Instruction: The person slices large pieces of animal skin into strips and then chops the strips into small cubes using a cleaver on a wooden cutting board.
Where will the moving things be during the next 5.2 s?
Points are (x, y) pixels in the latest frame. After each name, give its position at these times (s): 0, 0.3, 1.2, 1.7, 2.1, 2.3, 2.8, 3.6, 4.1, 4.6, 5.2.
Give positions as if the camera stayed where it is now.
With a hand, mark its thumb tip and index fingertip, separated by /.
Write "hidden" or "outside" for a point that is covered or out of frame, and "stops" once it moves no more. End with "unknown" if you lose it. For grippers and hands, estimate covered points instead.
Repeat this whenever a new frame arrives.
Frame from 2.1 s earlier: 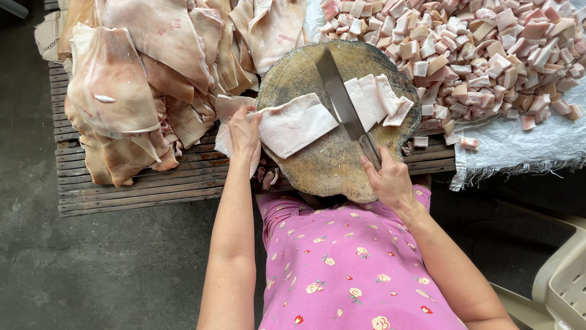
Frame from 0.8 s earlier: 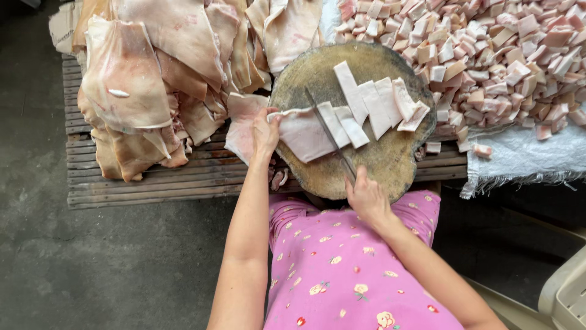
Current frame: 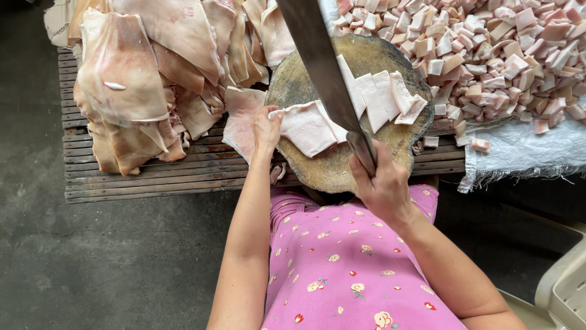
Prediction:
cleaver: (325, 69) (319, 130) (342, 120) (311, 76) (302, 92) (302, 86) (314, 128) (310, 79) (296, 122) (317, 121) (296, 138)
large pale skin piece: (304, 128) (302, 129) (310, 121) (301, 122) (302, 122) (298, 134) (287, 135) (303, 129) (290, 133) (298, 153) (299, 158)
left hand: (279, 114)/(276, 109) (282, 116)/(278, 109) (291, 114)/(291, 105) (274, 111)/(266, 98) (297, 127)/(297, 113) (291, 135)/(290, 124) (278, 136)/(279, 126) (273, 127)/(267, 110) (286, 125)/(283, 121) (292, 154)/(289, 153) (297, 158)/(292, 151)
right hand: (355, 163)/(366, 149) (342, 178)/(354, 168) (360, 167)/(370, 166) (329, 152)/(340, 139) (323, 137)/(335, 132) (325, 129)/(333, 128) (337, 172)/(349, 166) (344, 157)/(356, 145) (327, 165)/(338, 158) (339, 166)/(348, 157) (322, 177)/(334, 168)

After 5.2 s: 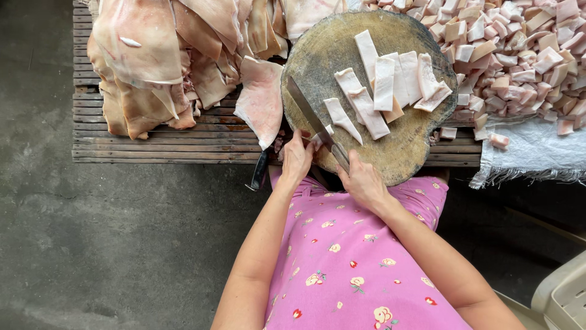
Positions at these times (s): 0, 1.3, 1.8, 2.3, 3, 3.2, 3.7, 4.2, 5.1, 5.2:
cleaver: (314, 121) (478, 107) (393, 108) (434, 107) (419, 101) (431, 86) (402, 93) (457, 98) (460, 111) (484, 102)
tapered skin strip: (342, 119) (342, 119) (336, 138) (389, 87) (399, 110) (395, 107) (394, 109) (393, 108) hidden hidden
short skin strip: (434, 97) (434, 97) (384, 122) (365, 124) stops
curled pinkish skin strip: (427, 75) (427, 75) (383, 93) (361, 99) stops
left hand: (312, 141)/(308, 134) (386, 54)/(383, 21) (332, 127)/(319, 117) (369, 87)/(371, 80) (384, 110)/(380, 104) (383, 109)/(381, 105) (381, 113)/(380, 106) (395, 116)/(389, 80) (454, 86)/(447, 70) (482, 65)/(480, 30)
right hand: (337, 163)/(350, 155) (457, 162)/(467, 162) (392, 161)/(404, 159) (422, 164)/(431, 161) (417, 146)/(426, 149) (429, 145)/(437, 143) (403, 145)/(418, 145) (452, 143)/(442, 147) (435, 163)/(436, 168) (452, 152)/(449, 158)

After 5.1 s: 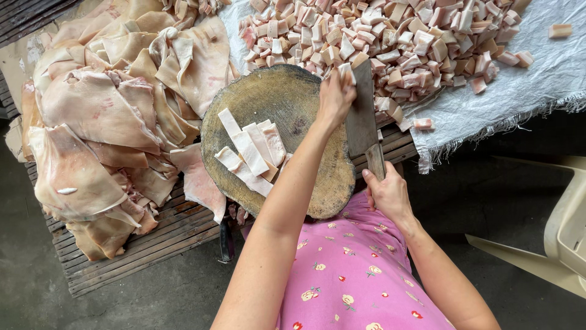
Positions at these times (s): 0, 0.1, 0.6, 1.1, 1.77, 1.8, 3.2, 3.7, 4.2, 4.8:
cleaver: (363, 115) (376, 102) (381, 59) (362, 62) (366, 73) (365, 80) (326, 88) (319, 106) (304, 116) (356, 110)
short skin strip: (282, 169) (282, 169) (282, 169) (282, 169) (282, 169) (282, 169) (312, 126) (308, 131) (310, 129) hidden
left hand: (354, 88)/(343, 75) (365, 63)/(348, 31) (255, 110)/(256, 98) (262, 130)/(260, 118) (274, 134)/(260, 115) (274, 134)/(261, 115) (301, 128)/(296, 124) (301, 129)/(299, 126) (304, 129)/(299, 126) (324, 132)/(326, 101)
right hand: (364, 173)/(370, 174) (370, 160)/(373, 164) (387, 105)/(402, 91) (384, 106)/(388, 90) (380, 134)/(388, 114) (383, 134)/(391, 111) (350, 164)/(362, 153) (342, 156)/(352, 153) (330, 162)/(344, 156) (359, 166)/(368, 167)

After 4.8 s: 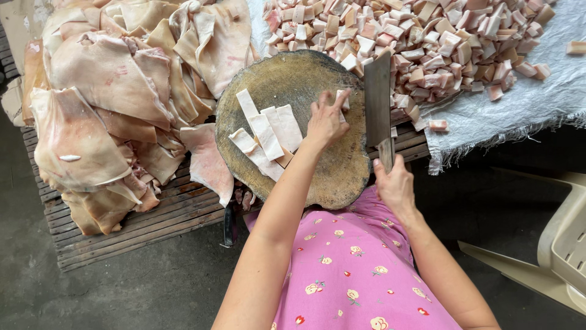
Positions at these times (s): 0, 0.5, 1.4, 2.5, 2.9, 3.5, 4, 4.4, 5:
cleaver: (378, 105) (382, 106) (370, 109) (345, 64) (340, 98) (390, 83) (365, 64) (413, 120) (390, 109)
left hand: (341, 125)/(346, 95) (393, 33)/outside (326, 115)/(322, 112) (325, 118)/(322, 112) (330, 121)/(326, 116) (356, 117)/(345, 83) (329, 90)/(337, 84) (357, 95)/(356, 82) (291, 70)/(287, 59)
right hand: (375, 160)/(383, 163) (374, 161)/(384, 162) (373, 165)/(386, 163) (364, 145)/(375, 138) (363, 150)/(368, 151) (391, 148)/(395, 151) (377, 135)/(377, 137) (405, 172)/(406, 180) (397, 169)/(403, 170)

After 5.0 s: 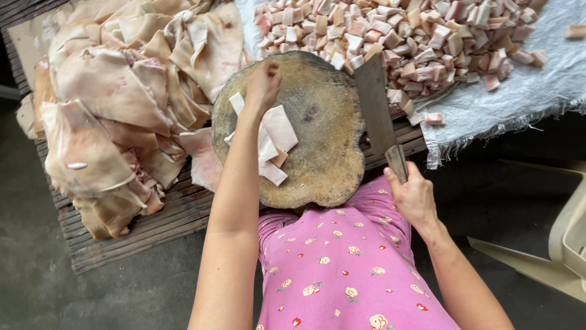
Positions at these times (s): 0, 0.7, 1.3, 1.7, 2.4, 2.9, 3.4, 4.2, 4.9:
cleaver: (377, 110) (362, 108) (334, 63) (331, 82) (319, 71) (326, 85) (355, 72) (375, 120) (373, 123)
wide white skin strip: (283, 127) (288, 123) (319, 112) (316, 117) (317, 117) (313, 121) hidden hidden hidden
left hand: (280, 75)/(275, 64) (291, 113)/(284, 108) (301, 120)/(297, 118) (303, 119)/(300, 118) (307, 118)/(306, 116) (309, 118)/(307, 118) (335, 100)/(335, 88) (327, 18)/(298, 17) (335, 42)/(322, 9)
right hand: (386, 170)/(394, 171) (370, 165)/(382, 165) (351, 144)/(363, 132) (354, 145)/(365, 140) (343, 148)/(356, 136) (348, 145)/(355, 147) (364, 139)/(369, 142) (374, 174)/(377, 181) (371, 175)/(378, 176)

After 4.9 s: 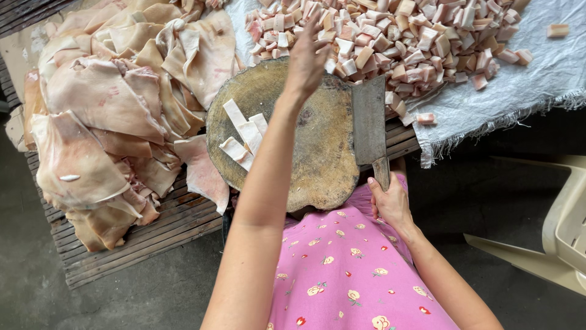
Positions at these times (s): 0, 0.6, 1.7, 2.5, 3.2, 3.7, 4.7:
cleaver: (370, 126) (353, 112) (311, 95) (322, 106) (319, 102) (319, 134) (328, 89)
white skin strip: (251, 138) (255, 147) (304, 119) (305, 121) (305, 121) hidden hidden
tan skin strip: hidden (231, 166) (231, 166) (231, 166) (231, 166) (234, 170) (283, 141)
left hand: (331, 47)/(318, 14) (261, 131)/(243, 116) (291, 124)/(287, 122) (297, 123)/(296, 120) (294, 121)/(294, 112) (259, 157)/(253, 138) (299, 137)/(289, 121)
right hand: (369, 179)/(375, 180) (363, 168)/(375, 161) (337, 149)/(349, 141) (346, 156)/(356, 151) (343, 159)/(352, 153) (346, 178)/(356, 170) (352, 162)/(365, 149)

